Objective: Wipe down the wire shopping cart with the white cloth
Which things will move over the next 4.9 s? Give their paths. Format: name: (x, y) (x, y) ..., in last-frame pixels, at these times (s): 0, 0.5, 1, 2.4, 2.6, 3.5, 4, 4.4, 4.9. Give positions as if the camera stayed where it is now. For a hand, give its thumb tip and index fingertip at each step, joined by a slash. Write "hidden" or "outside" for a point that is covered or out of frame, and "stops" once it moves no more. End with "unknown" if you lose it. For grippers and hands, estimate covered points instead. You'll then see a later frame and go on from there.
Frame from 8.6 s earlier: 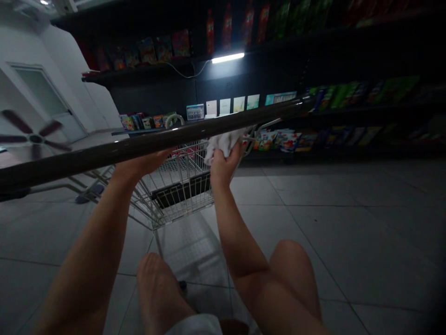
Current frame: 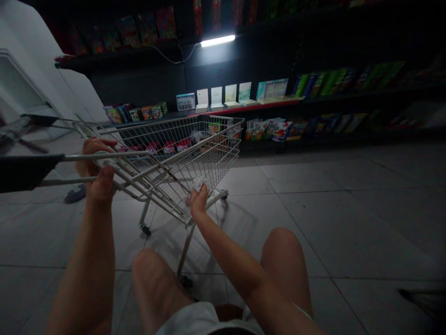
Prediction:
wire shopping cart: (174, 167) (174, 168) (175, 172) (167, 176) (163, 176) (164, 179) (164, 182) (167, 183) (169, 184)
white cloth: (197, 188) (182, 177) (173, 160) (171, 151) (195, 143) (140, 162) (155, 164) (166, 165) (180, 167)
left hand: (111, 169)/(111, 161) (112, 167)/(112, 161) (108, 183)/(94, 167) (137, 169)/(134, 174) (135, 172)/(128, 176) (130, 176)/(113, 182) (127, 181)/(111, 187) (122, 183)/(106, 189) (117, 184)/(100, 188)
right hand: (192, 189)/(195, 181) (177, 192)/(174, 175) (167, 176)/(157, 158) (175, 160)/(165, 149) (194, 154)/(186, 143) (148, 161)/(141, 166) unknown

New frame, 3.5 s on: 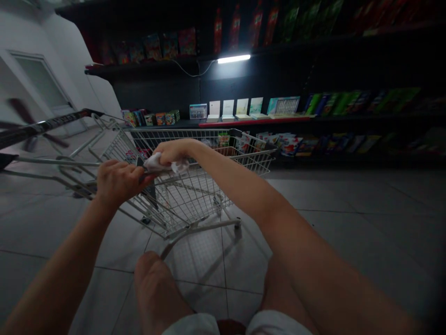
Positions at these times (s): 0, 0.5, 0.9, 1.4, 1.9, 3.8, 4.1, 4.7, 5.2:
wire shopping cart: (181, 181) (181, 184) (184, 186) (185, 187) (185, 183) (188, 188) (186, 189) (189, 186) (195, 187)
white cloth: (160, 164) (173, 167) (184, 169) (196, 172) (203, 165) (213, 192) (214, 198) (186, 187) (205, 196)
left hand: (152, 176)/(136, 180) (148, 180)/(133, 184) (144, 182)/(129, 186) (140, 182)/(124, 185) (196, 185)/(181, 176) (191, 183)/(170, 186) (190, 184)/(168, 186) (182, 188)/(168, 184) (183, 189)/(168, 184)

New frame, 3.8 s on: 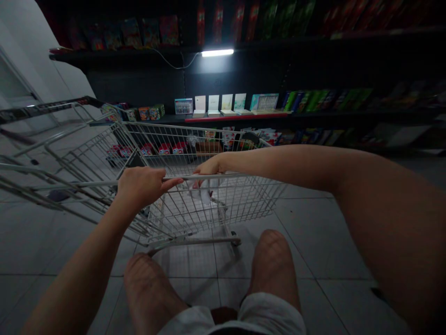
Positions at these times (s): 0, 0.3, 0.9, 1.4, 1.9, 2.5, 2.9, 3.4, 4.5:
wire shopping cart: (178, 184) (176, 186) (178, 183) (185, 183) (183, 179) (186, 175) (186, 175) (186, 176) (182, 170)
white cloth: (204, 187) (205, 194) (175, 184) (196, 192) (203, 202) (215, 173) (219, 173) (242, 168) (255, 179)
left hand: (181, 180)/(158, 183) (180, 180)/(156, 184) (171, 185)/(156, 182) (172, 186)/(156, 182) (173, 174)/(151, 178) (165, 168)/(147, 174) (165, 166)/(147, 172) (210, 162)/(197, 155) (227, 161)/(210, 164)
right hand: (195, 185)/(193, 186) (199, 191)/(198, 193) (183, 198)/(177, 196) (200, 208)/(196, 205) (200, 210)/(195, 209) (216, 191)/(213, 190) (223, 185)/(220, 185) (242, 178)/(234, 176) (252, 183)/(250, 178)

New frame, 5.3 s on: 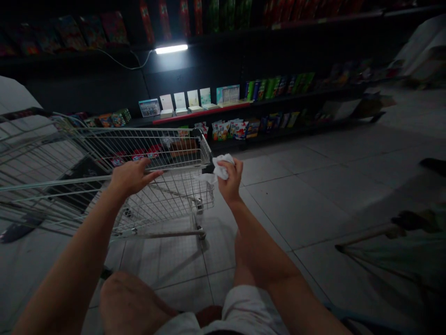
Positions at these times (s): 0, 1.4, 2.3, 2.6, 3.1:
wire shopping cart: (118, 184) (101, 188) (98, 193) (94, 196) (90, 200)
white cloth: (222, 167) (194, 209) (212, 213) (198, 180) (168, 173)
left hand: (163, 172)/(151, 166) (181, 178)/(171, 180) (176, 184)/(166, 187) (175, 187)/(165, 189) (175, 203)/(160, 193)
right hand: (218, 174)/(216, 166) (195, 214)/(189, 210) (211, 215)/(208, 207) (195, 192)/(196, 183) (176, 177)/(172, 174)

